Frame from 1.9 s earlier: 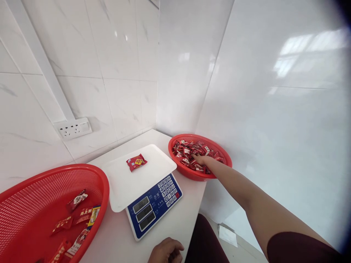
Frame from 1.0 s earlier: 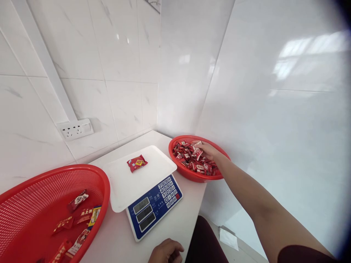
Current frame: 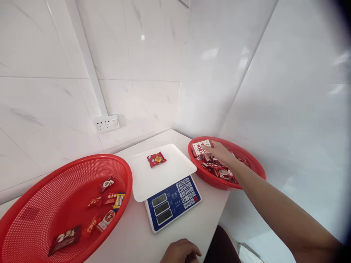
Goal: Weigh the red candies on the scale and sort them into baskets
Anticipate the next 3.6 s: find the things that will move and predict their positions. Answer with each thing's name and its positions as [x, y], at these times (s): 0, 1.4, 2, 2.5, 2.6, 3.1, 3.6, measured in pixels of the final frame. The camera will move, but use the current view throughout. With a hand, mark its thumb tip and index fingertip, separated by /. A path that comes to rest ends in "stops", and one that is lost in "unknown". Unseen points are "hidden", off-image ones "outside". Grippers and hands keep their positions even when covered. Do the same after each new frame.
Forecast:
white packet with red lettering: [201, 148] [172, 154] stops
red packet with white edge: hidden [221, 155] [217, 142] [170, 155] [171, 155] [169, 158] [169, 158]
right hand: [199, 148]/[199, 146] [219, 157]/[217, 152] [215, 143]/[213, 143] [167, 158]/[168, 156] [170, 156]/[170, 152] [187, 168]/[183, 158] [213, 170]/[212, 166]

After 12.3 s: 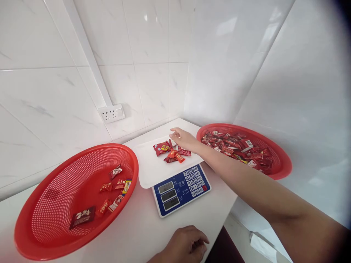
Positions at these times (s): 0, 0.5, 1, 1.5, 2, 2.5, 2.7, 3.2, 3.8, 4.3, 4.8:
red packet with white edge: [184, 152] [184, 152] [184, 152] [184, 152] [184, 152] [184, 150] [188, 150] [237, 145] [237, 148] [241, 143] hidden
right hand: [171, 136]/[170, 131] [175, 160]/[172, 153] [186, 156]/[183, 147] [219, 179]/[217, 176] [219, 179]/[217, 176] [186, 155]/[181, 146] [190, 154]/[186, 145] [232, 151]/[238, 142] [230, 152]/[238, 146] [232, 144]/[242, 139] [191, 145]/[188, 138]

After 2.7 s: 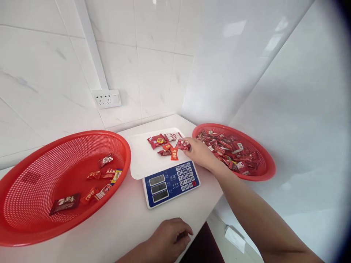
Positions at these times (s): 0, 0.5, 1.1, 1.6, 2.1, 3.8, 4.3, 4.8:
red packet with white edge: [183, 145] [230, 145] [231, 147] [235, 143] hidden hidden hidden hidden
yellow candy: hidden hidden hidden hidden hidden hidden [225, 148] [202, 138]
right hand: [185, 149]/[182, 139] [225, 150]/[232, 142] [223, 150]/[232, 146] [226, 143]/[236, 140] [187, 141]/[184, 132] [226, 154]/[225, 152] [230, 142]/[226, 140] [207, 129]/[204, 128]

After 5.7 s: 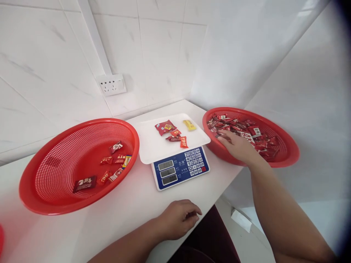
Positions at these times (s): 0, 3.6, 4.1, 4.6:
red packet with white circles: hidden [232, 122] [191, 113] [173, 122]
right hand: [219, 138]/[217, 131] [232, 123]/[232, 121] [188, 117]/[190, 114] [173, 123]/[176, 110]

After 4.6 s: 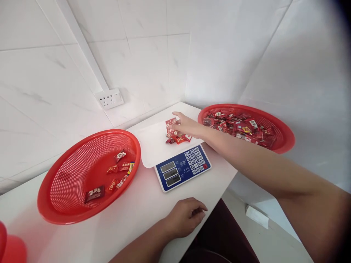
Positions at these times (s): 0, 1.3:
red packet with white circles: [171, 125] [169, 133]
right hand: [170, 126]/[171, 114] [223, 138]/[222, 133]

